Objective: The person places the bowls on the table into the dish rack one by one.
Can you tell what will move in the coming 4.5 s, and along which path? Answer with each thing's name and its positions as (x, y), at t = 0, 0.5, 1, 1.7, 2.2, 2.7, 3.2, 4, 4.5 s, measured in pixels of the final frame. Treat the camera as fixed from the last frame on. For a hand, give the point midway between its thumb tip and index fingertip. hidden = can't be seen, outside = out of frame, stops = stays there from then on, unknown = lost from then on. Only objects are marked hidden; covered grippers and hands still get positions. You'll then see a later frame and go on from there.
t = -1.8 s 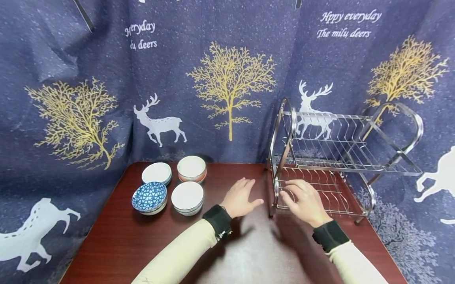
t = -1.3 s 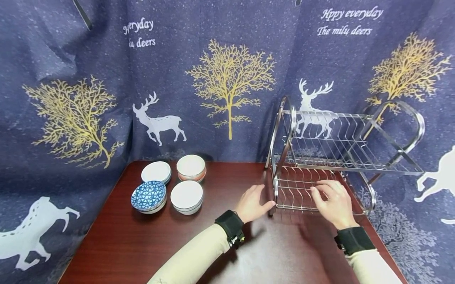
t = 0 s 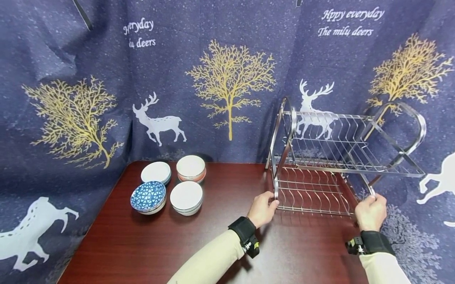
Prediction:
two-tier metal dish rack: (334, 162) (332, 161) (326, 161) (315, 160) (306, 159) (297, 159) (287, 158) (279, 159) (279, 159)
left hand: (277, 201) (275, 201) (269, 202) (258, 203) (250, 203) (241, 202) (233, 201) (224, 199) (224, 199)
right hand: (375, 197) (374, 198) (366, 196) (355, 194) (347, 193) (337, 192) (328, 191) (320, 191) (320, 192)

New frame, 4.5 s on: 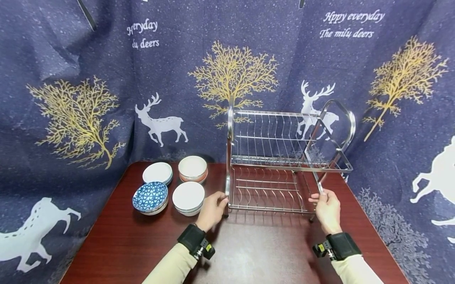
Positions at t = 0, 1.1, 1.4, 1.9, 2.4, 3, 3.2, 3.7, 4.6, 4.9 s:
left hand: (226, 200) (226, 200) (226, 199) (226, 200) (225, 200) (222, 201) (220, 200) (208, 194) (178, 196) (174, 198)
right hand: (322, 192) (316, 191) (305, 192) (280, 189) (260, 188) (242, 189) (239, 189) (233, 189) (227, 193) (226, 193)

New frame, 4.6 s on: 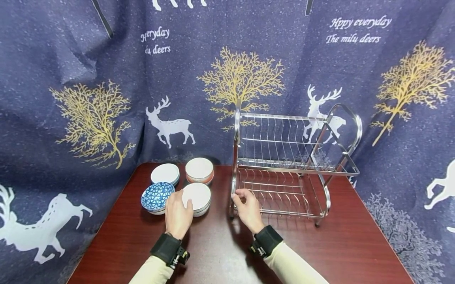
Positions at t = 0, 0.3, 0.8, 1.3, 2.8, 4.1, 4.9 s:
white ceramic bowl: (197, 196) (197, 196) (197, 196) (197, 196) (194, 195) (202, 195) (212, 194)
left hand: (185, 196) (181, 198) (180, 202) (180, 202) (177, 197) (186, 194) (195, 193)

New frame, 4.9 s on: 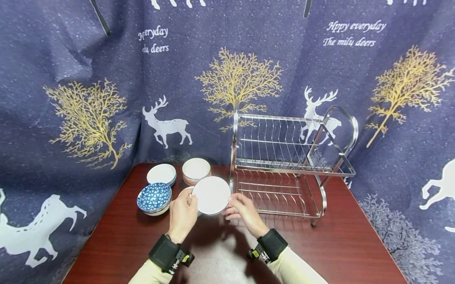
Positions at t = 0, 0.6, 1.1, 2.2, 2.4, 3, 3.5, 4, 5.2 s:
white ceramic bowl: (211, 195) (216, 196) (230, 195) (252, 190) (254, 187) (257, 169) (258, 166) (254, 162) (250, 169)
left hand: (193, 193) (198, 196) (204, 194) (230, 199) stops
right hand: (227, 200) (230, 201) (242, 197) (265, 192) (267, 189) (268, 169) (266, 164) (257, 163) (250, 171)

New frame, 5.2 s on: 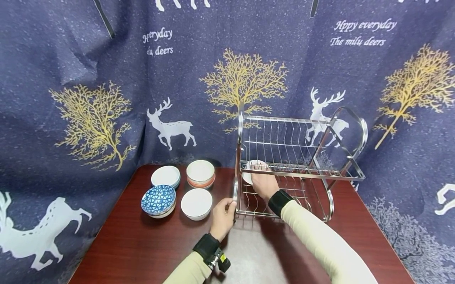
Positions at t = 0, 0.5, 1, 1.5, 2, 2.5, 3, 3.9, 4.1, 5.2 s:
left hand: (234, 204) (234, 204) (234, 204) (234, 204) (234, 204) (234, 204) (234, 204) (233, 205) (233, 207) (212, 206)
right hand: (254, 173) (255, 175) (255, 177) (256, 177) (253, 179) (250, 179) (247, 179) (239, 189) (236, 190) (232, 198)

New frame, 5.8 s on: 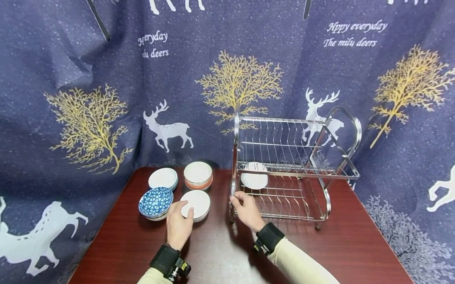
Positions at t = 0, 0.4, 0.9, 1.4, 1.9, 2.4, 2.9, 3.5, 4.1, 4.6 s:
white ceramic bowl: (196, 205) (196, 205) (196, 205) (196, 205) (195, 206) (194, 206) (196, 205) (203, 202) (210, 201) (215, 200)
left hand: (189, 206) (182, 208) (181, 213) (182, 215) (180, 213) (182, 213) (183, 214) (189, 211) (195, 207) (199, 205)

